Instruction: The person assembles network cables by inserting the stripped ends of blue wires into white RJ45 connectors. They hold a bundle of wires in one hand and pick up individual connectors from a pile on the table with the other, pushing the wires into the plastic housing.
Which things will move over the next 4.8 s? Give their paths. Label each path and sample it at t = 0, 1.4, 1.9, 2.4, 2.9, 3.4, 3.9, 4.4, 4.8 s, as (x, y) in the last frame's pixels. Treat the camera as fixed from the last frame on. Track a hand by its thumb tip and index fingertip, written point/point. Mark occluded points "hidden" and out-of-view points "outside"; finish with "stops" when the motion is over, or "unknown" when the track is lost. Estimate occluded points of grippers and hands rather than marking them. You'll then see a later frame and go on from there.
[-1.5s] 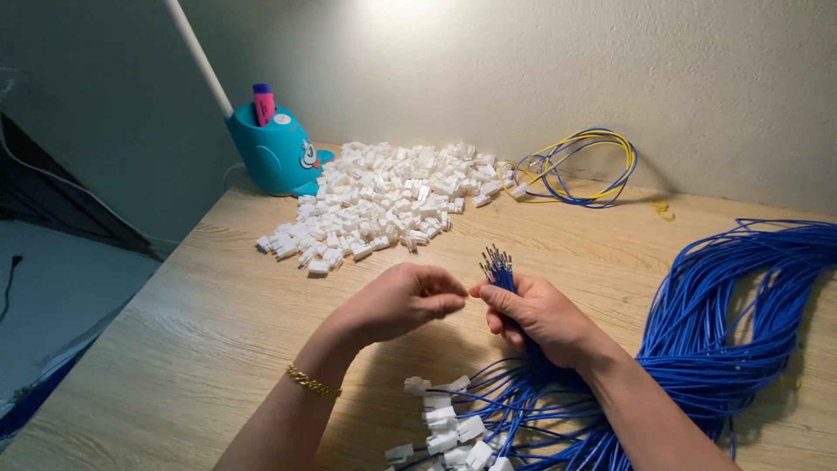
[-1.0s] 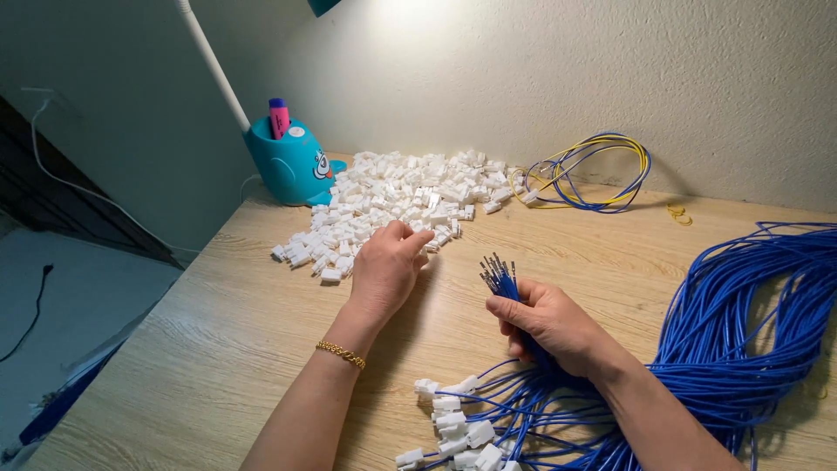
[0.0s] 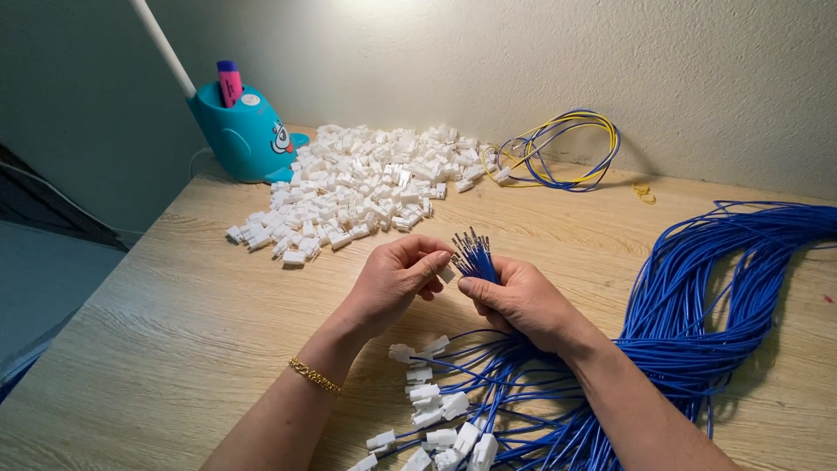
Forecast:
bundle of blue wires: (480, 267) (499, 251) stops
white plastic connector: (446, 273) (450, 260) (449, 264) (435, 251) (442, 258) (444, 261) (449, 263) stops
left hand: (449, 254)/(452, 251) (445, 255)/(448, 245) (443, 253)/(445, 250) (422, 246)/(433, 239) (432, 254)/(440, 243) (435, 256)/(443, 245) (439, 259)/(447, 248) (439, 257)/(447, 247) (451, 265)/(452, 253)
right hand: (459, 279)/(476, 291) (474, 260)/(494, 283) (472, 267)/(478, 269) (473, 268)/(486, 279) (474, 270)/(484, 273) (477, 265)/(482, 267) (471, 270)/(479, 272) stops

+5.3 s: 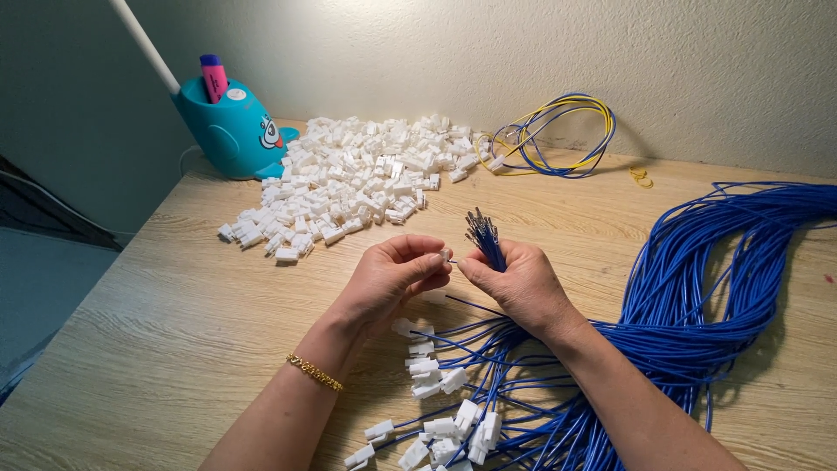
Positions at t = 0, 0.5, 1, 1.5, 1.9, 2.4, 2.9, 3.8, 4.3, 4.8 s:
bundle of blue wires: (489, 246) (493, 244) (506, 233) (501, 234) (499, 234) (485, 246) (495, 240) (494, 239) (504, 237) (502, 237)
white plastic connector: (445, 256) (449, 257) (434, 295) (430, 292) (430, 292) (430, 292) (430, 292) (430, 292) (430, 292) hidden
left hand: (442, 257)/(444, 244) (444, 259)/(451, 246) (435, 289)/(441, 281) (390, 228)/(395, 203) (396, 216)/(391, 221) (458, 236)/(466, 235) (452, 239)/(454, 248) (448, 237)/(452, 240) (432, 231)/(433, 218) (439, 232)/(441, 224)
right hand: (463, 264)/(468, 263) (465, 263)/(473, 264) (478, 232)/(481, 252) (477, 235)/(475, 257) (480, 234)/(482, 253) (463, 253)/(476, 271) (471, 243)/(477, 261) (473, 250)/(481, 267) (471, 250)/(481, 254) (471, 252)/(480, 254)

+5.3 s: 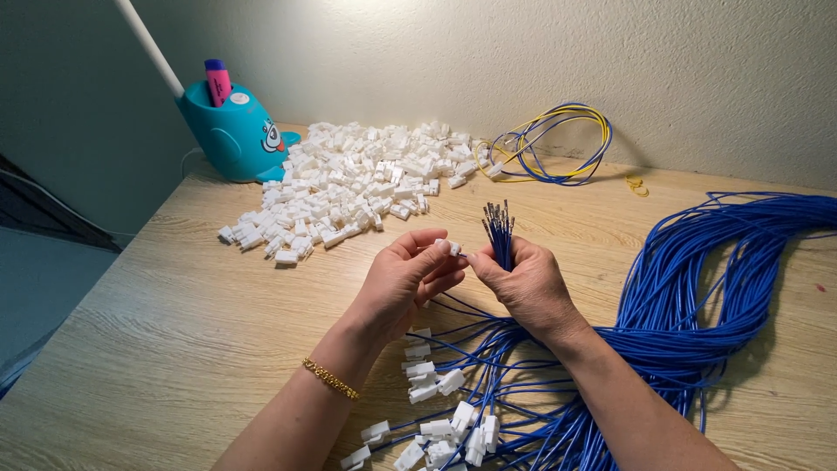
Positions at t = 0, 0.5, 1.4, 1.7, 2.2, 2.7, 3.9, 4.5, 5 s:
bundle of blue wires: (501, 242) (500, 242) (499, 244) (518, 228) (513, 230) (494, 240) stops
white plastic connector: (450, 247) (451, 246) (456, 252) (424, 283) (431, 292) stops
left hand: (447, 242)/(446, 235) (447, 243)/(446, 232) (457, 250)/(453, 237) (433, 273)/(434, 262) (424, 200)/(423, 197) (446, 225)/(455, 212) (449, 249)/(453, 236) (437, 251)/(443, 226) (439, 257)/(444, 227)
right hand: (467, 257)/(477, 260) (467, 257)/(475, 260) (463, 256)/(471, 258) (493, 226)/(489, 243) (487, 220)/(493, 265) (475, 241)/(475, 261) (471, 255)/(480, 262) (472, 254)/(480, 252) (471, 263)/(477, 260)

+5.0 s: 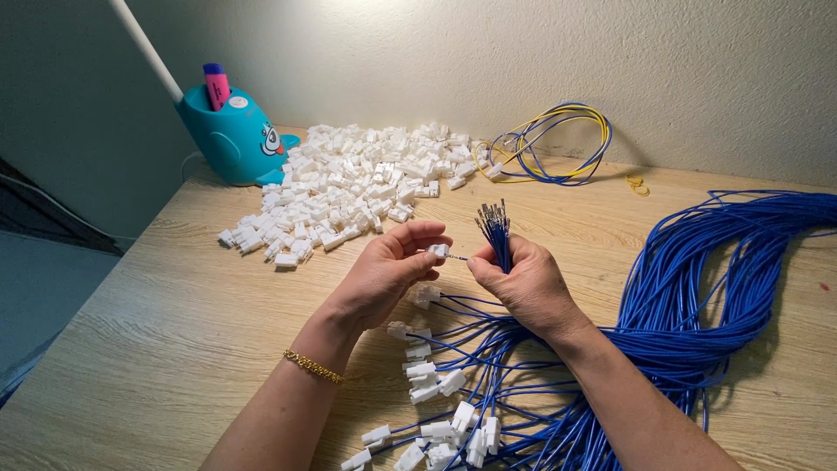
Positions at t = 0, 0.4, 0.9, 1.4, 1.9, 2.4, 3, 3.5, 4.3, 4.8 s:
bundle of blue wires: (498, 241) (489, 247) (489, 247) (491, 244) (493, 243) (488, 245) (487, 247) (491, 245) (502, 240) (485, 253)
left hand: (438, 258)/(443, 228) (441, 262)/(449, 232) (449, 260)/(457, 232) (449, 260)/(455, 231) (453, 257)/(452, 233) (449, 255)/(450, 236) (452, 261)/(455, 246) (454, 262)/(456, 246) (425, 243)/(435, 236) (428, 251)/(437, 235)

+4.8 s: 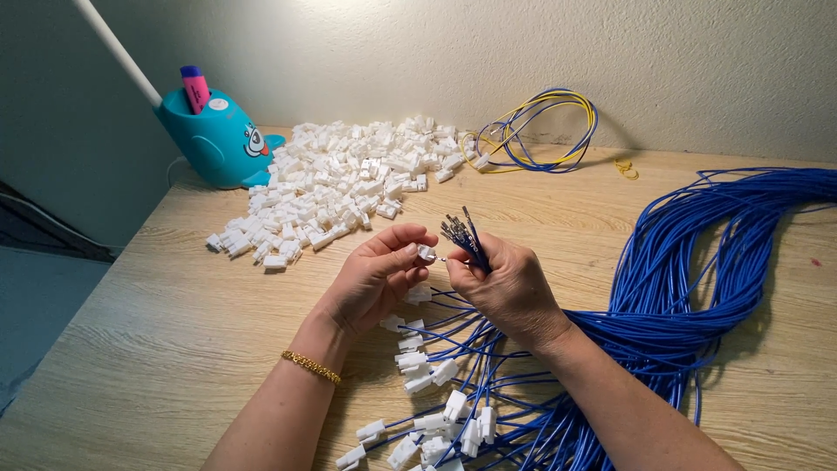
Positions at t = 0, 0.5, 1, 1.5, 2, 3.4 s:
left hand: (415, 246)/(424, 230) (424, 243)/(431, 232) (425, 242)/(430, 233) (433, 248)/(437, 239) (429, 249)/(431, 239) (440, 234)/(444, 236)
right hand: (453, 263)/(454, 259) (453, 258)/(460, 258) (454, 259)/(461, 259) (451, 258)/(456, 258) (456, 254)/(463, 263) (441, 255)/(459, 282)

